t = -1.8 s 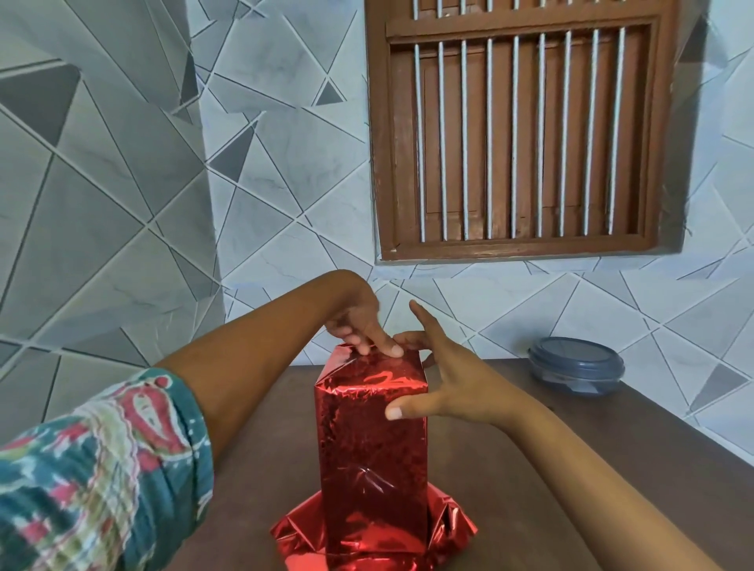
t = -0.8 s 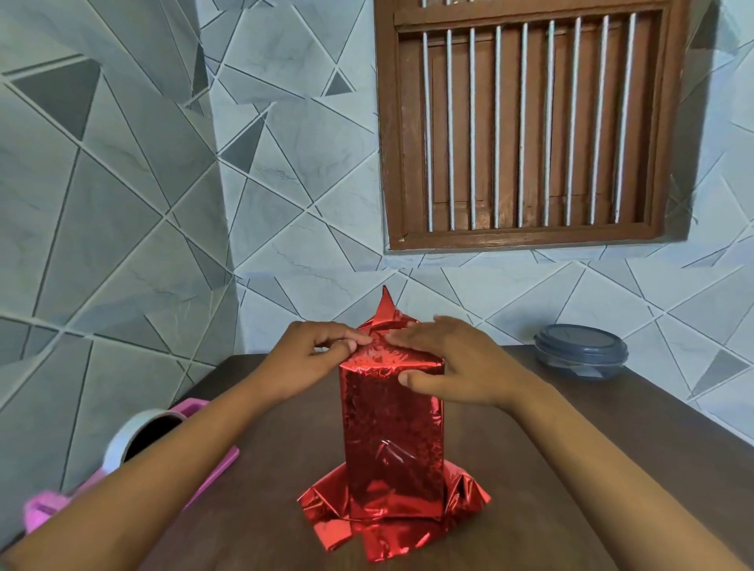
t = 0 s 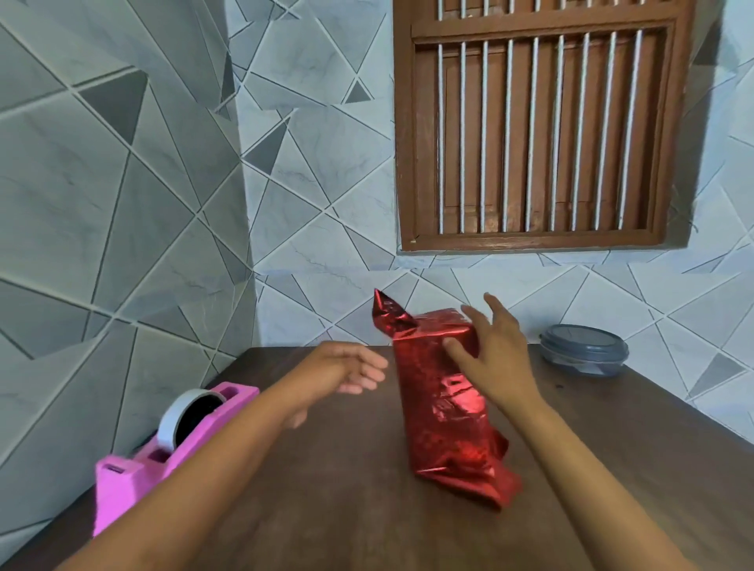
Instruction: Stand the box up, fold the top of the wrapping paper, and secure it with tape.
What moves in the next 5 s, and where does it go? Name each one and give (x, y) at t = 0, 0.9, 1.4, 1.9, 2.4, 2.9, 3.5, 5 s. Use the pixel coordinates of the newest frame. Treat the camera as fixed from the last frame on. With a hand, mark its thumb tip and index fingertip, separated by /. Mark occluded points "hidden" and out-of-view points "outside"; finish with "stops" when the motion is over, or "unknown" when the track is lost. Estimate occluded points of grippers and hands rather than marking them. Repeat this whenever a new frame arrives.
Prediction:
box wrapped in red foil paper: (445, 400) (410, 405) (407, 415) (413, 417) stops
left hand: (361, 366)/(384, 369) (396, 354)/(394, 323) (389, 381)/(395, 331) (396, 384)/(402, 329) (399, 386)/(407, 336) (400, 382)/(407, 337) (392, 363)/(402, 324) (392, 335)/(383, 313)
right hand: (444, 339)/(458, 307) (424, 353)/(425, 325) (379, 326)/(391, 339) (409, 328)/(426, 344) (391, 299)/(400, 312) (425, 315)/(430, 326) (429, 325)/(431, 330) (429, 336)/(448, 333)

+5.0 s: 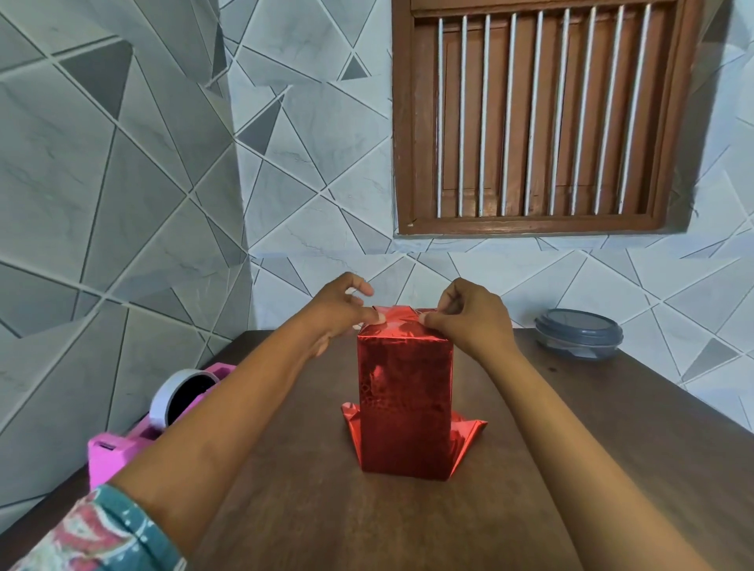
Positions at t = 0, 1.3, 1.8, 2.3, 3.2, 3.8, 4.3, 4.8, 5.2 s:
piece of clear tape: hidden hidden hidden hidden hidden hidden (103, 449) (60, 455) (331, 309)
left hand: (385, 316)/(376, 294) (354, 304)/(384, 289) (365, 322)/(387, 314) (363, 323)/(386, 315) (126, 416)/(124, 429) (142, 431)/(137, 439) (94, 463)/(106, 465) (64, 453)/(67, 463) (335, 298)/(337, 312)
right hand: (421, 317)/(441, 314) (405, 369)/(400, 313) (398, 358)/(389, 306) (402, 360)/(389, 306) (397, 366)/(386, 311) (398, 368)/(388, 307) (393, 370)/(389, 308) (392, 368)/(391, 309) (400, 338)/(409, 277)

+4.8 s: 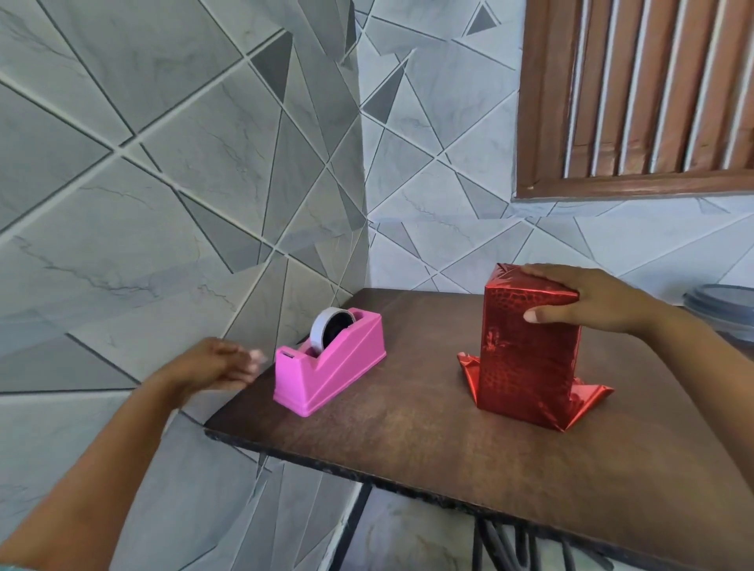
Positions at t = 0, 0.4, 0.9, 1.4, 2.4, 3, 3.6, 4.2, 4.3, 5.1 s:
piece of clear tape: (259, 357) (465, 260) (509, 263) (516, 274) hidden hidden hidden hidden hidden hidden
left hand: (262, 356)/(263, 363) (470, 250)/(469, 263) (537, 250)/(547, 244) (526, 266)/(531, 249) (481, 252)/(501, 241) (520, 273)/(535, 272) (513, 283)/(517, 260) (513, 285)/(516, 265) (513, 286)/(517, 265) (295, 344)/(292, 355)
right hand: (519, 319)/(517, 267) (530, 290)/(538, 236) (538, 280)/(550, 234) (534, 280)/(547, 226) (535, 281)/(530, 265) (540, 284)/(543, 243) (542, 302)/(529, 266) (543, 313)/(531, 269) (537, 316)/(534, 270) (540, 323)/(537, 270)

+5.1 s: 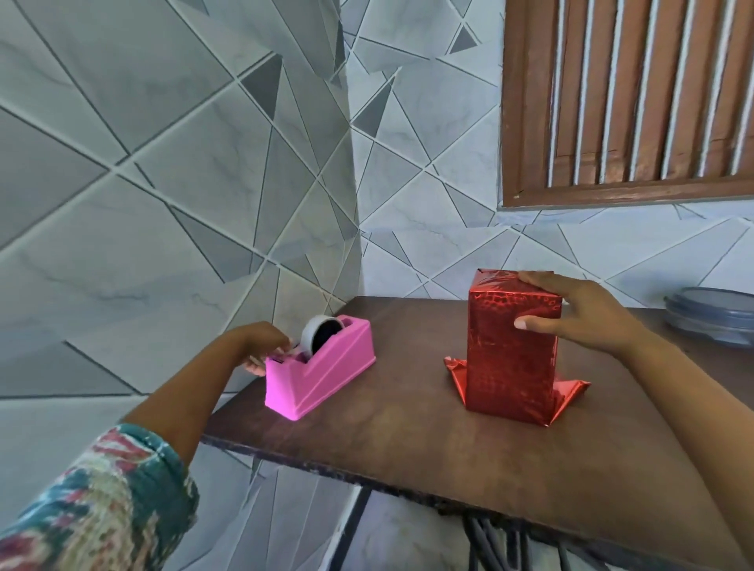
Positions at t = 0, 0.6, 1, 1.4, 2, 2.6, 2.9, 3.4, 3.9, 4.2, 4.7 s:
piece of clear tape: hidden hidden (280, 349) (275, 364) (275, 365) (267, 369) (265, 370) (261, 369) (263, 378) (262, 383) (391, 284)
left hand: (286, 349)/(283, 360) (284, 354)/(282, 348) (278, 343)/(273, 348) (269, 374)/(274, 374) (266, 374)/(269, 375) (256, 382)/(263, 385) (259, 374)/(256, 383) (263, 362)/(262, 372) (261, 382)/(262, 387) (262, 388)/(267, 390) (401, 294)/(397, 297)
right hand: (516, 326)/(514, 275) (516, 326)/(514, 277) (513, 325)/(513, 277) (516, 324)/(514, 275) (516, 326)/(514, 277) (516, 325)/(514, 276) (516, 324)/(514, 275) (516, 323)/(514, 275) (516, 324)/(514, 276) (515, 323)/(513, 275) (515, 308)/(520, 254)

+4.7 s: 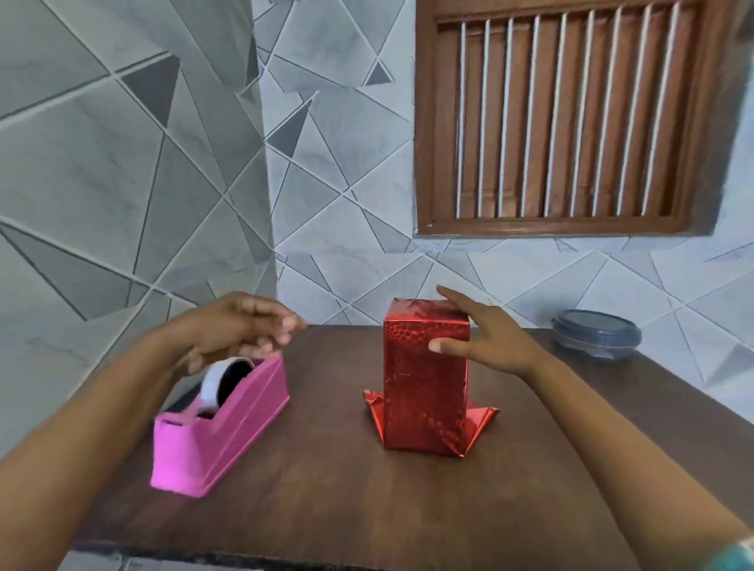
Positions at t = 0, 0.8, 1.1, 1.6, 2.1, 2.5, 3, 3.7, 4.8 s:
box wrapped in red foil paper: (426, 379) (425, 386) (422, 386) (423, 382) (426, 382) (433, 367) (421, 321) (416, 361) (424, 371)
piece of clear tape: (298, 324) (440, 313) (431, 317) hidden hidden hidden hidden hidden hidden
left hand: (309, 336)/(305, 336) (446, 305)/(435, 281) (447, 309)/(435, 291) (409, 302)/(398, 278) (413, 312)/(404, 323) (413, 309)/(403, 331) (375, 335)/(380, 316) (394, 401)/(371, 347) (404, 361)/(385, 296)
right hand: (429, 342)/(432, 287) (452, 317)/(466, 282) (447, 315)/(464, 283) (449, 319)/(461, 285) (440, 313)/(447, 315) (446, 308)/(440, 316) (457, 302)/(456, 314) (441, 367)/(460, 338) (485, 267)/(492, 259)

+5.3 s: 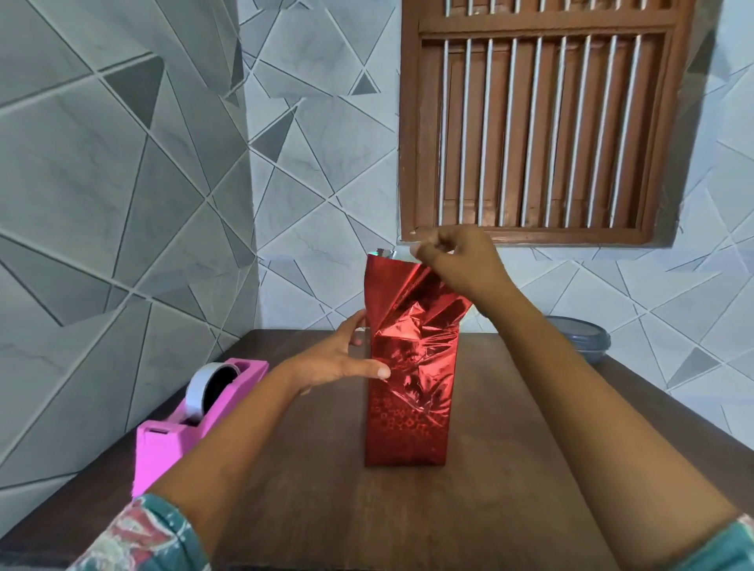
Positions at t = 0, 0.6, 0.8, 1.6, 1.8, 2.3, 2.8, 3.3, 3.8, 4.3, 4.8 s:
left hand: (393, 372)/(378, 312) (384, 374)/(367, 315) (380, 376)/(364, 316) (383, 374)/(366, 304) (374, 350)/(350, 292) (390, 363)/(369, 285) (396, 359)/(365, 278) (386, 339)/(380, 304) (409, 335)/(413, 324) (409, 356)/(414, 324) (407, 368)/(416, 317)
right hand: (411, 244)/(423, 258) (394, 227)/(399, 252) (420, 287)/(431, 280) (449, 234)/(456, 237) (471, 284)/(471, 282) (401, 277)/(405, 269) (400, 270)/(411, 271) (478, 289)/(451, 276) (458, 293)/(443, 281) (429, 250)/(394, 261) (421, 243)/(401, 277)

